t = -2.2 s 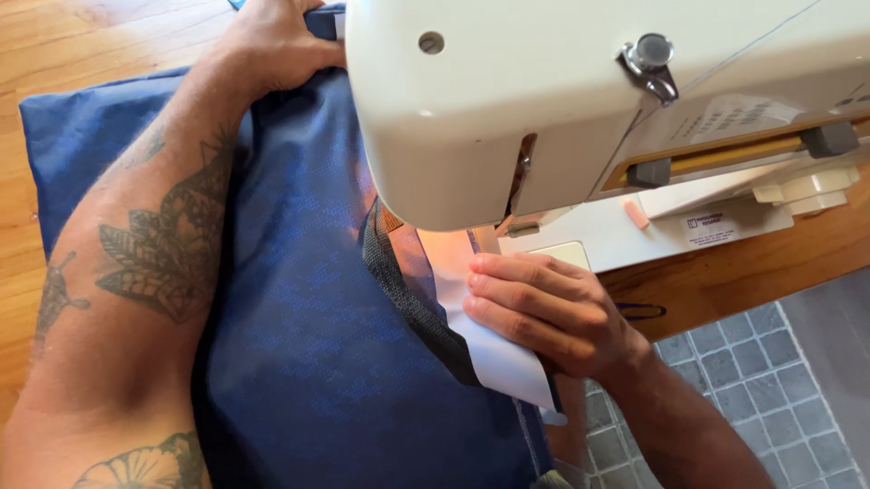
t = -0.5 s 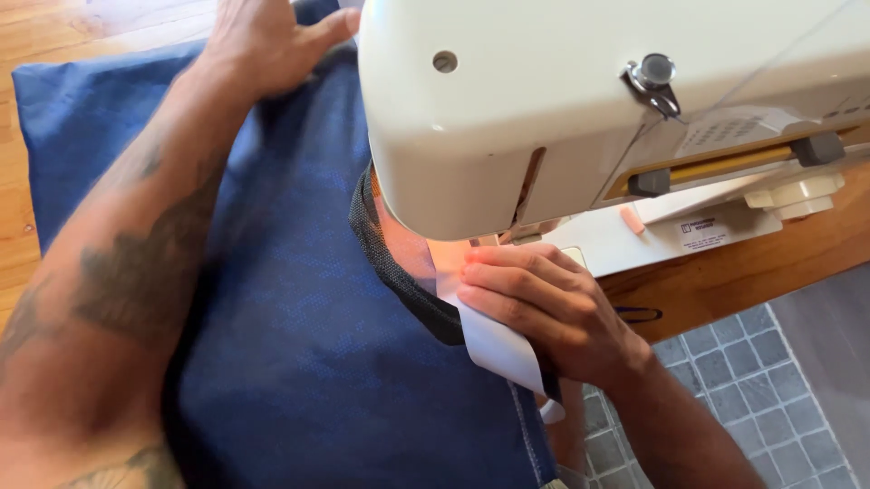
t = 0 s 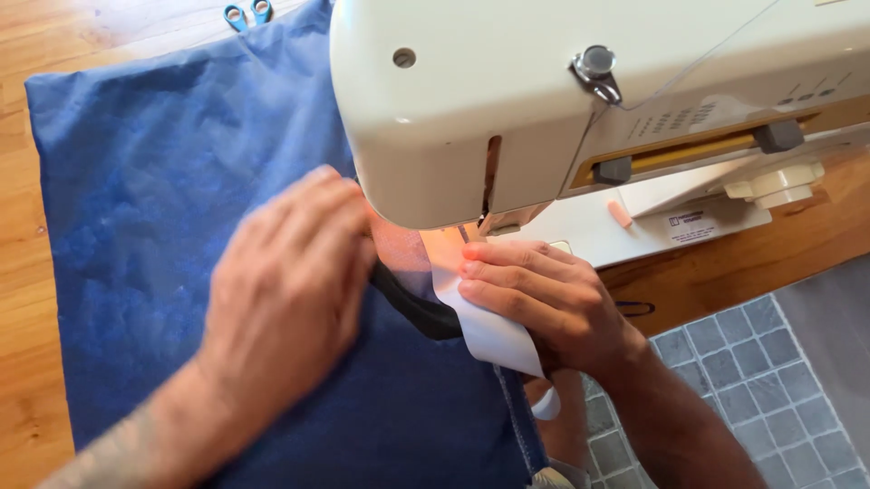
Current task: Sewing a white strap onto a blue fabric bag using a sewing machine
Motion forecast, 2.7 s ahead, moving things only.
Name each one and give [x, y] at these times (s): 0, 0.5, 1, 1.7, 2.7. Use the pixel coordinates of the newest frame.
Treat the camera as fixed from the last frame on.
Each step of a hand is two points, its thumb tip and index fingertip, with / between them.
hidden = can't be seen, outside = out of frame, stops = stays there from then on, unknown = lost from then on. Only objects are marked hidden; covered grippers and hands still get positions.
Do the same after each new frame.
blue fabric bag with black handle: [204, 272] [253, 289] [242, 296] [249, 287] [258, 299]
white strap: [469, 312] [486, 307] [497, 311] [475, 320] [452, 320]
left hand: [365, 234]/[364, 204] [427, 349]/[414, 336] [432, 360]/[438, 339] [432, 348]/[457, 269] [306, 50]/[276, 11]
right hand: [496, 306]/[466, 291] [495, 281]/[471, 274] [492, 308]/[472, 275] [511, 311]/[476, 303] [482, 325]/[455, 315]

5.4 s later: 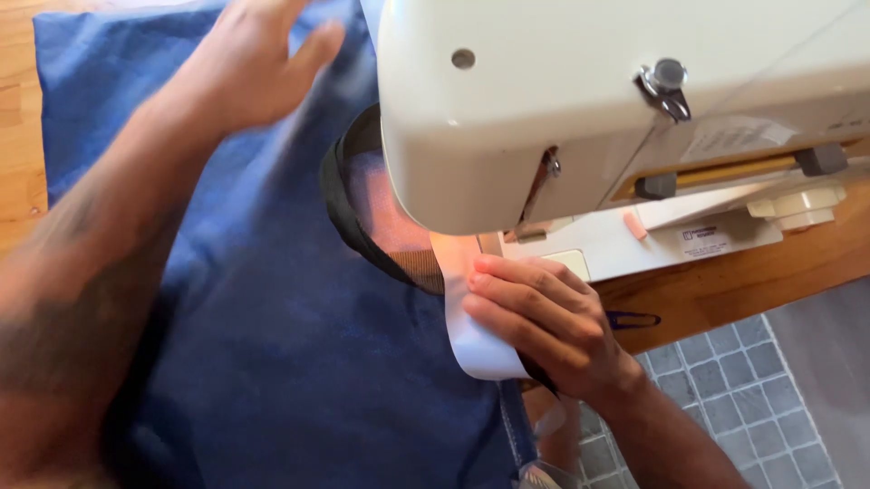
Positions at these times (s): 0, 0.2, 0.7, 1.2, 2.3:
blue fabric bag with black handle: [272, 251] [293, 300] [254, 268] [254, 259] [248, 258]
left hand: [324, 52]/[326, 15] [332, 177]/[338, 141] [419, 296]/[446, 265] [417, 296]/[453, 269] [383, 289]/[437, 265]
right hand: [501, 320]/[470, 303] [492, 319]/[470, 308] [503, 341]/[471, 332] [502, 345]/[469, 344] [506, 333]/[470, 322]

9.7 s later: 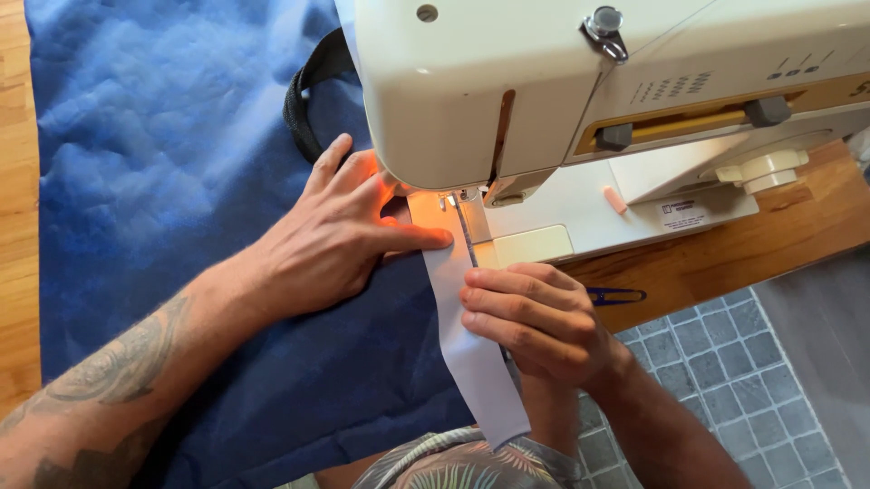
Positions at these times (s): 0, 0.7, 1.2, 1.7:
blue fabric bag with black handle: [224, 211] [226, 228] [239, 239] [243, 228]
white strap: [451, 292] [453, 294] [446, 325] [445, 307]
left hand: [383, 231]/[444, 245] [401, 435]/[377, 313] [369, 455]/[383, 422] [404, 463]/[393, 413]
right hand: [494, 328]/[467, 320] [504, 323]/[468, 320] [472, 313]/[485, 321] [483, 339]/[459, 332]

